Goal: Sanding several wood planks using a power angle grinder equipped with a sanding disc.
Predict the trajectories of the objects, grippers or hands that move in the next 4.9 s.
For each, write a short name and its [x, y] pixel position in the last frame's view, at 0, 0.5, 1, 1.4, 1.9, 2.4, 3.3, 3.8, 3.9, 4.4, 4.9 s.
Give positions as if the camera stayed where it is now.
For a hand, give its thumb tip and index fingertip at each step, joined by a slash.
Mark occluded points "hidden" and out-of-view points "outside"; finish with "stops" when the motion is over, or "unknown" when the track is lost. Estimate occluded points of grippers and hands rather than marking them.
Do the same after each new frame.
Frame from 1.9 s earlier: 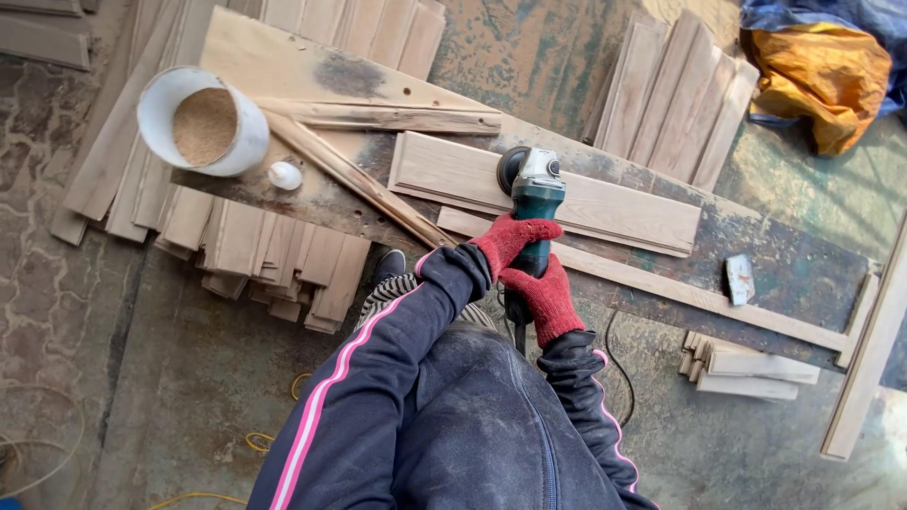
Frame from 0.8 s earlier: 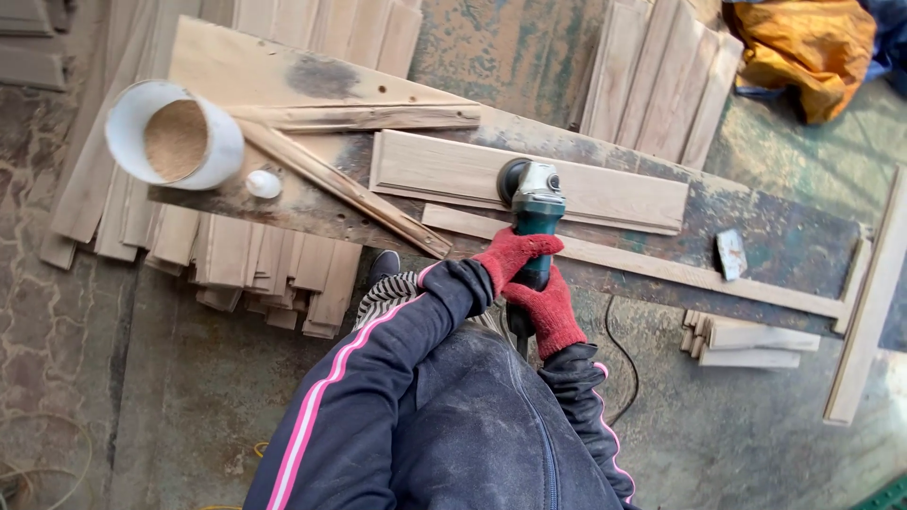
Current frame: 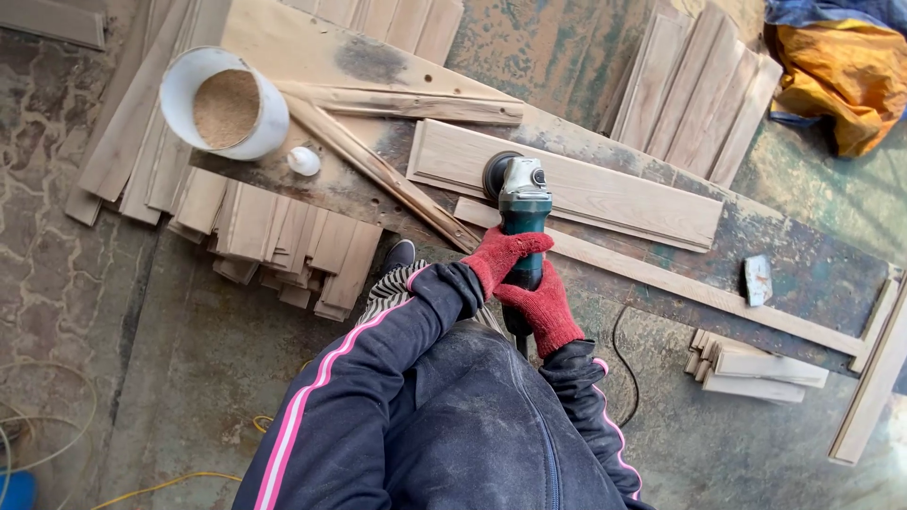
teal angle grinder with sanding disc: [524, 217] [467, 190] [558, 190] [601, 211] [540, 195] [463, 189] [605, 219] [539, 200] [516, 192] [459, 183] [580, 231]
left hand: [550, 242]/[532, 233] [493, 206]/[480, 206] [578, 213]/[563, 209] [617, 237]/[601, 227] [561, 220]/[545, 214] [490, 209]/[478, 209] [623, 244]/[607, 235] [565, 223]/[546, 217] [540, 214]/[524, 209] [494, 201]/[476, 199] [598, 261]/[583, 252]
right hand: [482, 287]/[514, 273] [442, 272]/[474, 246] [514, 261]/[541, 252] [549, 265]/[572, 263] [496, 265]/[524, 254] [436, 275]/[467, 253] [565, 285]/[590, 277] [504, 278]/[531, 262] [480, 274]/[509, 257] [435, 268]/[467, 241] [530, 289]/[557, 283]

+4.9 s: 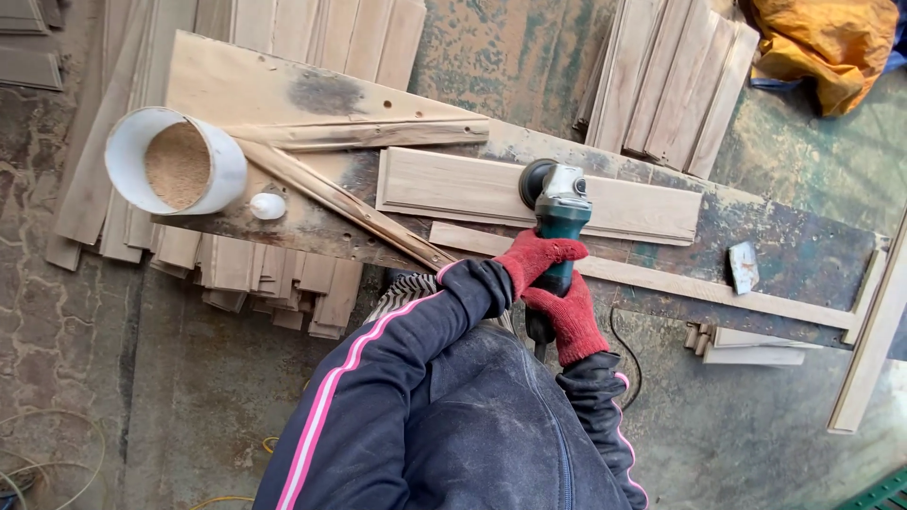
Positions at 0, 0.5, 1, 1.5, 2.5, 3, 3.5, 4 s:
teal angle grinder with sanding disc: [561, 222] [496, 221] [438, 211] [627, 277] [716, 507] [744, 416] [746, 361] [740, 369]
wide grooved wood plank: [539, 195] [539, 195] [539, 195] [539, 195] [634, 162] [581, 95] [530, 204] [525, 168]
left hand: [583, 252]/[568, 242] [523, 244]/[507, 233] [468, 227]/[453, 222] [642, 331]/[627, 294] [588, 164]/[581, 152] [574, 126]/[540, 113] [524, 223]/[511, 216] [523, 153]/[496, 114]
right hand: [515, 288]/[543, 278] [469, 302]/[498, 273] [431, 295]/[460, 255] [564, 327]/[580, 312] [659, 485]/[677, 468] [686, 421]/[699, 394] [689, 379]/[701, 348] [689, 383]/[694, 354]

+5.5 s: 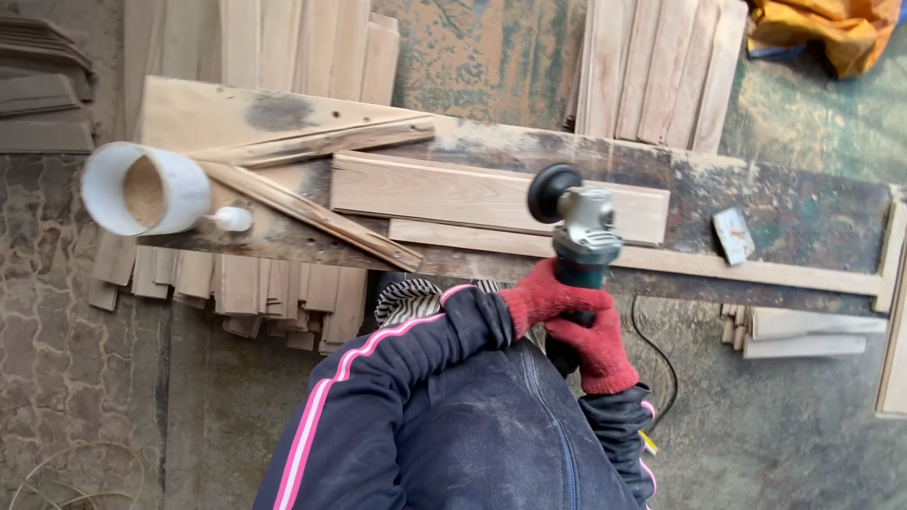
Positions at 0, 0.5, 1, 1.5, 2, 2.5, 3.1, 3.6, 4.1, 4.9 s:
teal angle grinder with sanding disc: [584, 258] [516, 232] [519, 230] [514, 227] [474, 218] [425, 211] [396, 209] [386, 211] [452, 219] [396, 213]
left hand: [614, 302]/[602, 277] [539, 273]/[534, 253] [542, 264]/[535, 251] [537, 262]/[529, 250] [493, 248]/[493, 240] [447, 237]/[448, 231] [429, 229]/[431, 225] [414, 227]/[416, 225] [469, 247]/[469, 243] [423, 231]/[427, 231]
right hand: [547, 334]/[559, 308] [480, 313]/[505, 300] [487, 304]/[512, 295] [481, 304]/[507, 295] [444, 293]/[470, 283] [407, 292]/[435, 280] [372, 293]/[402, 277] [370, 291]/[401, 273] [420, 298]/[453, 287] [374, 295]/[406, 276]

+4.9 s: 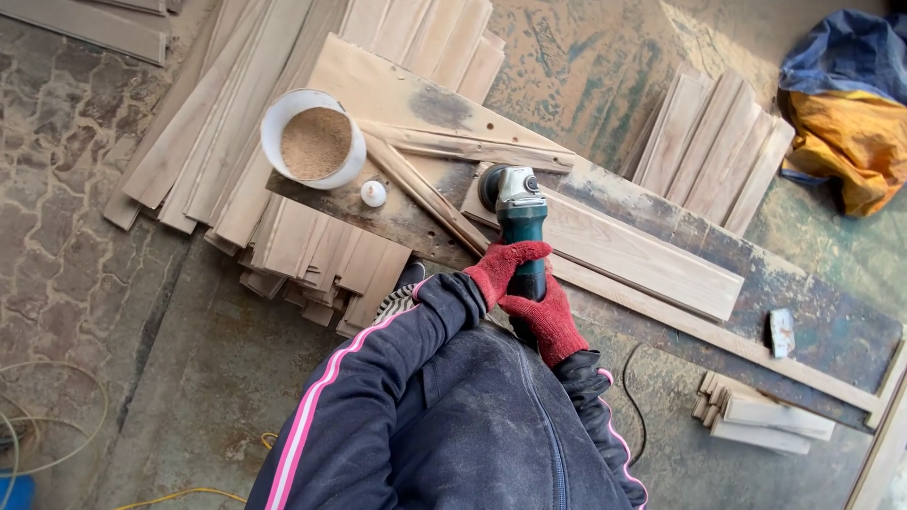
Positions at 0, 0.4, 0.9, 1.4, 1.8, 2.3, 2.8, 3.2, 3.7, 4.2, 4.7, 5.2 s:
teal angle grinder with sanding disc: [523, 222] [611, 256] [587, 242] [618, 255] [585, 242] [514, 228] [568, 243] [628, 264] [585, 245] [513, 239] [607, 254] [634, 265]
left hand: [545, 247]/[530, 245] [620, 286]/[609, 279] [602, 275]/[591, 270] [629, 282]/[615, 278] [600, 270]/[589, 267] [542, 253]/[535, 246] [587, 271]/[578, 263] [643, 294]/[627, 286] [611, 263]/[594, 256] [546, 244]/[529, 243] [631, 273]/[614, 267] [656, 282]/[637, 276]
right hand: [492, 295]/[518, 285] [559, 313]/[578, 315] [545, 309]/[567, 302] [562, 309]/[581, 310] [539, 307]/[561, 305] [485, 307]/[510, 289] [530, 314]/[553, 304] [582, 322]/[599, 324] [552, 316]/[572, 309] [488, 315]/[514, 296] [569, 322]/[587, 319] [592, 326]/[607, 325]

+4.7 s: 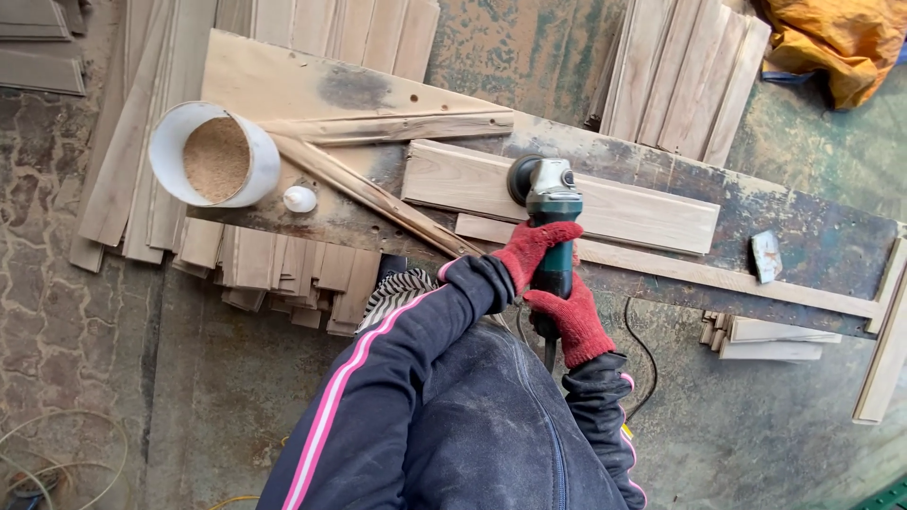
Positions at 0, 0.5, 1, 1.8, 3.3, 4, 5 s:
teal angle grinder with sanding disc: [554, 215] [584, 222] [552, 219] [506, 208] [510, 209] [442, 202] [456, 203]
left hand: [579, 232]/[565, 227] [608, 237]/[592, 232] [579, 233]/[564, 230] [536, 221]/[524, 217] [533, 223]/[523, 217] [462, 210]/[460, 212] [478, 212]/[472, 213]
right hand: [524, 294]/[546, 285] [547, 295]/[565, 290] [520, 302]/[544, 288] [476, 296]/[502, 279] [482, 291]/[506, 282] [425, 292]/[453, 277] [439, 290]/[464, 276]

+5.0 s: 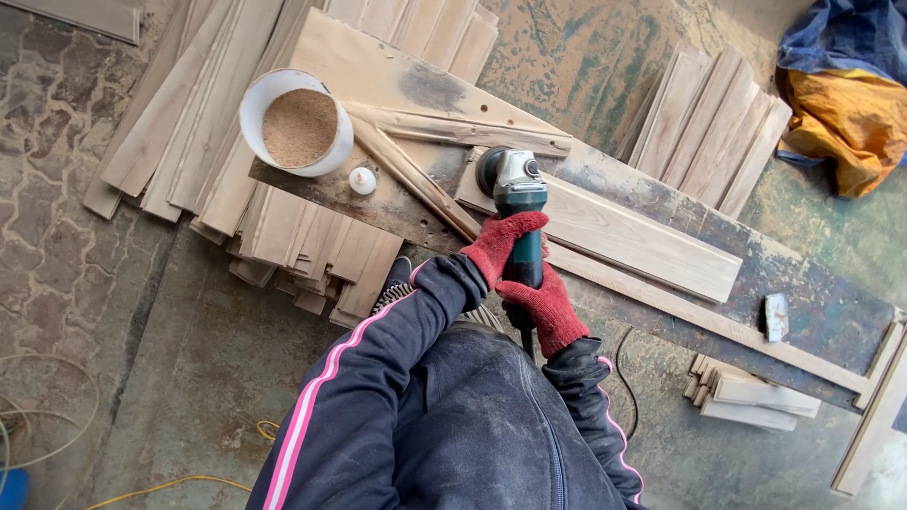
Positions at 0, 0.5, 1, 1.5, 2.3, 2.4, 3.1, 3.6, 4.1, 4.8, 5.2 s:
teal angle grinder with sanding disc: [522, 210] [620, 256] [568, 245] [503, 230] [551, 247] [541, 241] [585, 254] [619, 278] [587, 263] [527, 236] [549, 242]
left hand: [543, 221]/[532, 222] [635, 274]/[621, 269] [588, 264]/[575, 257] [531, 239]/[518, 238] [578, 261]/[563, 256] [573, 256]/[555, 249] [603, 270]/[586, 263] [635, 294]/[619, 290] [607, 282]/[588, 275] [557, 251]/[539, 247] [574, 259]/[554, 255]
right hand: [493, 288]/[516, 280] [579, 298]/[585, 306] [530, 305]/[547, 303] [475, 295]/[498, 285] [514, 308]/[536, 304] [506, 304]/[527, 297] [549, 311]/[563, 311] [575, 324]/[587, 326] [543, 314]/[559, 314] [494, 299]/[514, 296] [513, 302]/[532, 301]

